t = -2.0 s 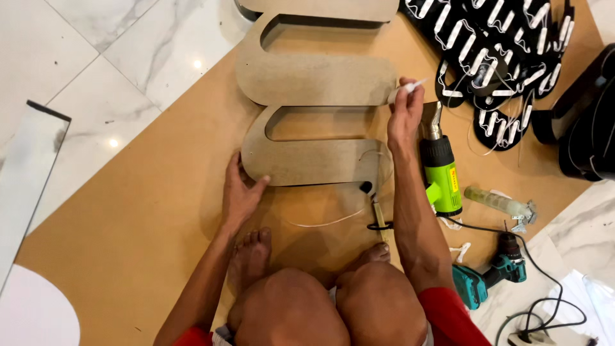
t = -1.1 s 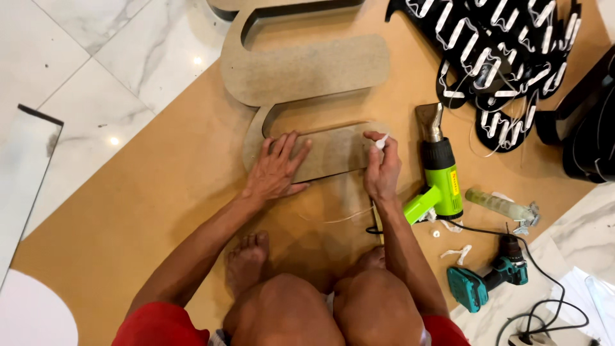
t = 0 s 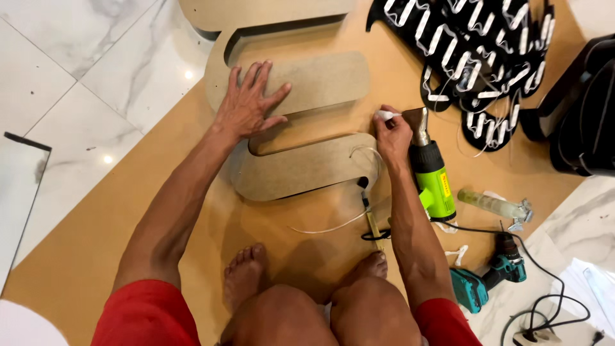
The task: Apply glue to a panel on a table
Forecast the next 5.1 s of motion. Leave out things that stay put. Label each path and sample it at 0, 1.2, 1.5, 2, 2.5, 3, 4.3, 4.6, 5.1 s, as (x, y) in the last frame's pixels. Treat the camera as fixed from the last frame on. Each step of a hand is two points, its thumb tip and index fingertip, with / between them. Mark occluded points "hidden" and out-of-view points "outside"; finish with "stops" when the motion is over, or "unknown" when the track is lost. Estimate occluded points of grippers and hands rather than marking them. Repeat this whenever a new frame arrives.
m-shaped letter panel with tan face and black sides: (291, 85) (283, 89) (283, 88) (282, 89) (284, 98) stops
left hand: (285, 117)/(288, 81) (277, 122)/(275, 86) (266, 118)/(263, 89) (266, 123)/(264, 98) (260, 151)/(226, 135) (258, 140)/(247, 135) (256, 148)/(248, 136) (257, 148)/(249, 137) (226, 126)/(216, 128)
right hand: (377, 115)/(382, 107) (289, 117)/(284, 74) (285, 121)/(270, 81) (285, 119)/(272, 92) (286, 126)/(272, 105) (269, 137)/(253, 127) (259, 138)/(254, 134) stops

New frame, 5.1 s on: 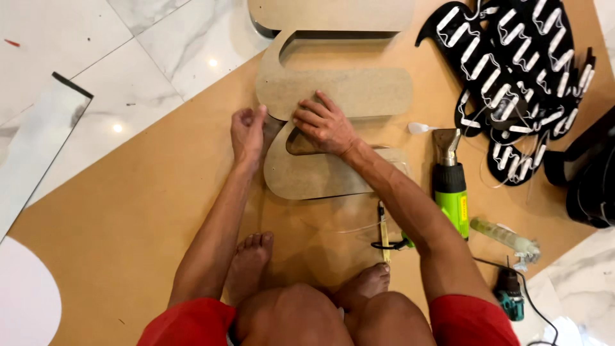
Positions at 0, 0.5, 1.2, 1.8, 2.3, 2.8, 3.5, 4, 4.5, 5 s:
m-shaped letter panel with tan face and black sides: (333, 92) (328, 89) (329, 76) (374, 103) (390, 102) (384, 109) (392, 131) (394, 130) (386, 137) (385, 141)
yellow utility knife: (383, 233) (383, 233) (383, 233) (383, 233) (383, 233) (383, 221) (382, 204) (427, 208) (419, 200) (408, 201)
left hand: (267, 109)/(254, 110) (270, 101)/(249, 81) (312, 147)/(290, 63) (318, 168)/(349, 84) (313, 189)/(281, 159) (313, 187)/(287, 157) (325, 205)/(300, 173) (325, 231)/(311, 165) (333, 258)/(315, 170) (327, 279)/(323, 161)
right hand: (298, 129)/(294, 124) (314, 123)/(308, 89) (315, 127)/(348, 91) (324, 137)/(361, 115) (318, 144)/(349, 137) (344, 175)/(382, 151) (380, 214)/(381, 199) (430, 210)/(386, 195) (412, 201)/(379, 199) (397, 211)/(369, 208)

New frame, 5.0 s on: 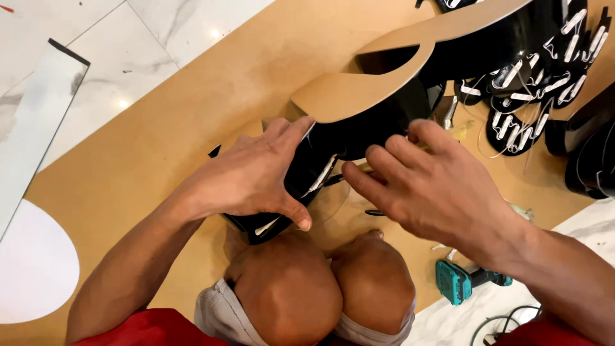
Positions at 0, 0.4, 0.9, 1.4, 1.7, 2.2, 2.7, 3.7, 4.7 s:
m-shaped letter panel with tan face and black sides: (370, 101) (368, 105) (360, 106) (352, 101) (349, 99) (349, 96) (354, 96) (352, 102) (339, 106)
yellow utility knife: (389, 160) (392, 168) (390, 169) (383, 173) (386, 161) (394, 154) (394, 151) (391, 160) (388, 165)
left hand: (311, 232)/(312, 123) (312, 233)/(307, 134) (286, 200)/(299, 195) (286, 195)/(289, 199) (290, 196)/(292, 202) (283, 195)/(290, 201) (288, 198)/(295, 200) (285, 201)/(294, 202) (280, 197)/(291, 201)
right hand: (377, 168)/(351, 165) (385, 170)/(354, 167) (373, 169)/(347, 166) (350, 172)/(356, 170) (367, 166)/(351, 163) (372, 156)/(355, 157) (377, 159)/(348, 158) (372, 158)/(377, 180) (368, 156)/(379, 185)

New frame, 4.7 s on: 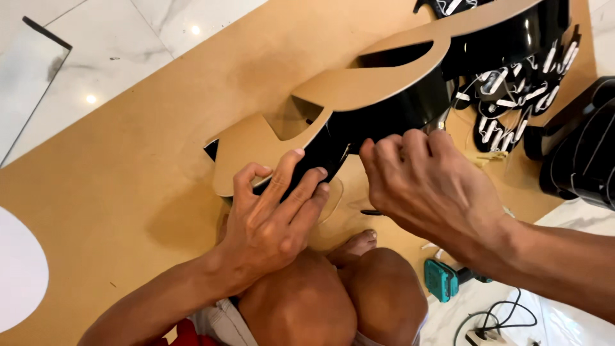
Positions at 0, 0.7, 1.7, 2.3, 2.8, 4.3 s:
m-shaped letter panel with tan face and black sides: (377, 94) (374, 90) (369, 90) (375, 93) (399, 94) (397, 95)
yellow utility knife: (418, 157) (419, 163) (414, 169) (459, 178) (362, 162) (427, 165)
left hand: (312, 187)/(321, 193) (316, 186)/(320, 193) (316, 187)/(321, 193) (316, 183)/(323, 192) (333, 180)/(327, 190) (337, 161)/(329, 148)
right hand: (396, 148)/(405, 177) (366, 149)/(393, 171) (370, 154)/(394, 177) (443, 167)/(444, 168) (357, 165)/(352, 154) (400, 147)/(379, 151)

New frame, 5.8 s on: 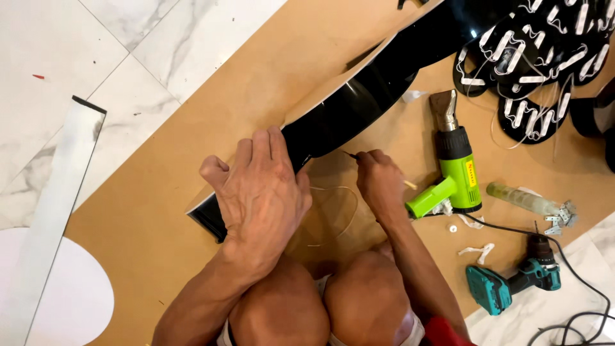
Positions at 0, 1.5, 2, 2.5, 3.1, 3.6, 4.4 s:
m-shaped letter panel with tan face and black sides: (351, 101) (329, 110) (328, 111) (327, 117) (331, 121) stops
yellow utility knife: (380, 170) (407, 202) (544, 220) (431, 235) (383, 217) (388, 193) (365, 198)
left hand: (295, 173)/(277, 156) (271, 173)/(273, 157) (276, 165)/(280, 164) (302, 175)/(283, 159) (313, 184)/(281, 161) (312, 186)/(281, 153) (314, 188)/(276, 135)
right hand: (360, 162)/(358, 155) (411, 216)/(409, 190) outside/(482, 208) (418, 248)/(410, 208) (358, 214)/(359, 199) (360, 193)/(360, 175) (337, 193)/(336, 180)

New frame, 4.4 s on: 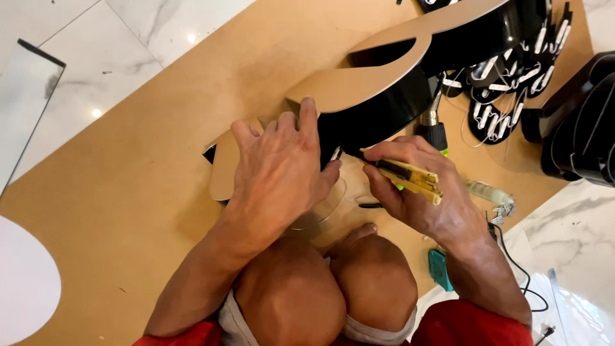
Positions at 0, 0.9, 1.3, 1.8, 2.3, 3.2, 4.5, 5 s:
m-shaped letter panel with tan face and black sides: (363, 96) (362, 93) (365, 93) (364, 90) (363, 89) (362, 87) (366, 77) (370, 81)
yellow utility knife: (399, 172) (395, 176) (397, 173) (403, 175) (399, 171) (391, 152) (496, 156) (345, 154)
left hand: (336, 162)/(304, 105) (334, 161)/(305, 98) (335, 161)/(304, 98) (331, 157)/(303, 93) (330, 156)/(307, 106) (318, 161)/(298, 124) (320, 161)/(299, 110) (317, 148)/(297, 122)
right hand: (370, 166)/(371, 153) (366, 170)/(369, 158) (365, 170)/(368, 158) (371, 166)/(378, 161) (362, 162)/(366, 154) (360, 155)/(361, 140) (467, 166)/(470, 157) (355, 157)/(341, 142)

